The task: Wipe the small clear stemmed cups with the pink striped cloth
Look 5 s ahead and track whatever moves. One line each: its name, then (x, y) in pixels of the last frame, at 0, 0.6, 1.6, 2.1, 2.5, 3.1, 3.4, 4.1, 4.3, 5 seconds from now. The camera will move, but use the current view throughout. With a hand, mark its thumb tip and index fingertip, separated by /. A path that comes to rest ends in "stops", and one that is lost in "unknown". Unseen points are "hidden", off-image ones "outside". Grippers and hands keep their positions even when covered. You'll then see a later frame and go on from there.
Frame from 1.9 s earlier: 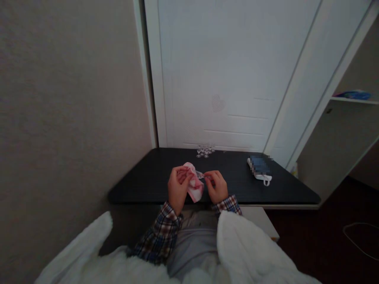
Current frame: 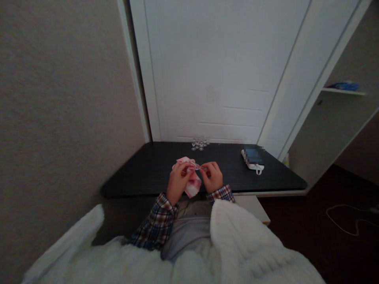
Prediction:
right hand: (203, 170)/(201, 169) (202, 169)/(200, 170) (201, 170)/(201, 173) (201, 170)/(200, 172) (201, 170)/(200, 172) (203, 170)/(200, 167) (203, 169)/(200, 164) (197, 175)/(197, 166) stops

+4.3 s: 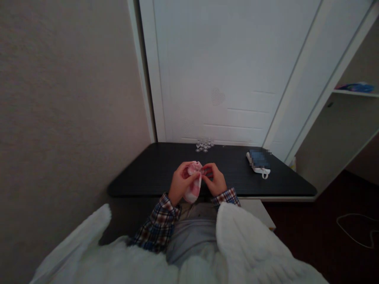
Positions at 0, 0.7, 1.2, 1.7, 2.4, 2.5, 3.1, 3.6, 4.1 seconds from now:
pink striped cloth: (193, 183) (195, 183) (195, 182) (196, 179) (198, 175) (198, 175) (198, 174) (197, 171) (197, 170)
small clear stemmed cup: (201, 171) (198, 172) (192, 171) (188, 169) (193, 169) (194, 170) stops
left hand: (199, 174)/(196, 164) (201, 174)/(202, 168) (198, 172)/(196, 167) (187, 166)/(188, 164) (198, 173)/(197, 169) (198, 174)/(197, 169) (198, 174)/(196, 170) (198, 174)/(199, 168) (199, 174)/(200, 167)
right hand: (202, 176)/(203, 169) (202, 175)/(205, 166) (196, 178)/(203, 179) (207, 172)/(209, 180) (209, 177)/(200, 170) (209, 177)/(201, 170) (203, 177)/(204, 169) (207, 172)/(207, 164) (206, 174)/(208, 165)

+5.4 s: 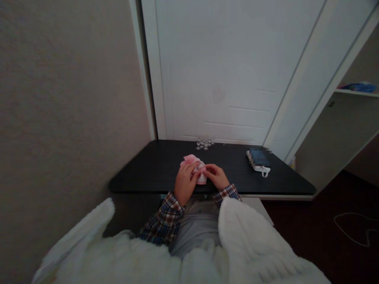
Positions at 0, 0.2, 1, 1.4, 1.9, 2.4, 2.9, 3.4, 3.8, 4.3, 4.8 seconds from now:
pink striped cloth: (197, 168) (198, 170) (196, 166) (199, 166) (202, 165) (200, 167) (201, 164) stops
right hand: (203, 172)/(203, 168) (206, 169)/(205, 169) (203, 173)/(202, 166) (206, 170)/(206, 167) (210, 166)/(210, 164) (209, 168)/(209, 165) (210, 167)/(210, 165) (211, 167)/(211, 165) (211, 168)/(211, 164) (209, 169)/(211, 168) (208, 169)/(210, 159)

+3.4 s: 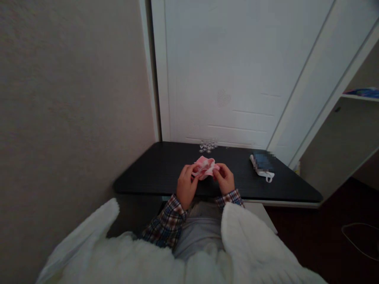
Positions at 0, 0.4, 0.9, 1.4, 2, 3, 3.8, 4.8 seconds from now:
left hand: (200, 175)/(200, 167) (200, 173)/(200, 164) (199, 174)/(201, 166) (198, 176)/(201, 168) (198, 176)/(201, 167) (201, 177)/(204, 165) (201, 174)/(204, 171) (202, 175)/(203, 175)

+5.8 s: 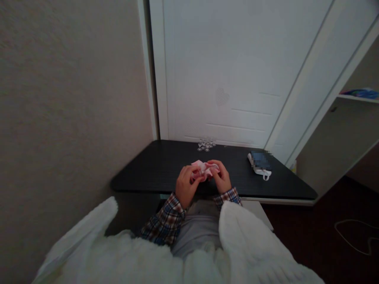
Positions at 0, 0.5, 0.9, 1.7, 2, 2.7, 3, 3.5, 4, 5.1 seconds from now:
left hand: (202, 177)/(200, 171) (201, 176)/(197, 169) (200, 174)/(196, 166) (199, 173)/(199, 170) (199, 173)/(197, 166) (198, 173)/(199, 172) (201, 175)/(196, 163) (201, 175)/(199, 171) (202, 176)/(199, 165) (201, 174)/(198, 164)
right hand: (212, 169)/(209, 163) (217, 167)/(213, 163) (222, 166)/(213, 164) (211, 170)/(211, 170) (210, 170)/(211, 171) (212, 170)/(212, 172) (212, 169)/(213, 171) stops

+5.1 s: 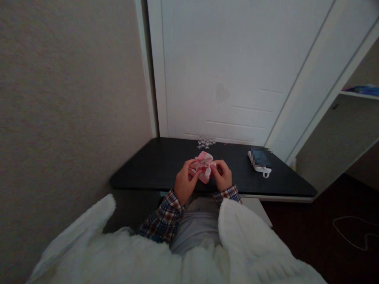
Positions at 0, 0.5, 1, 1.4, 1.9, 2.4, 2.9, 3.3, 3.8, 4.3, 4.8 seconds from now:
left hand: (201, 171)/(197, 161) (200, 172)/(199, 166) (201, 172)/(196, 160) (200, 171)/(197, 163) (200, 171)/(198, 165) (200, 171)/(198, 162) (199, 171)/(199, 162) (200, 172)/(199, 163) (200, 172)/(199, 165) (200, 171)/(200, 168) (200, 171)/(201, 171)

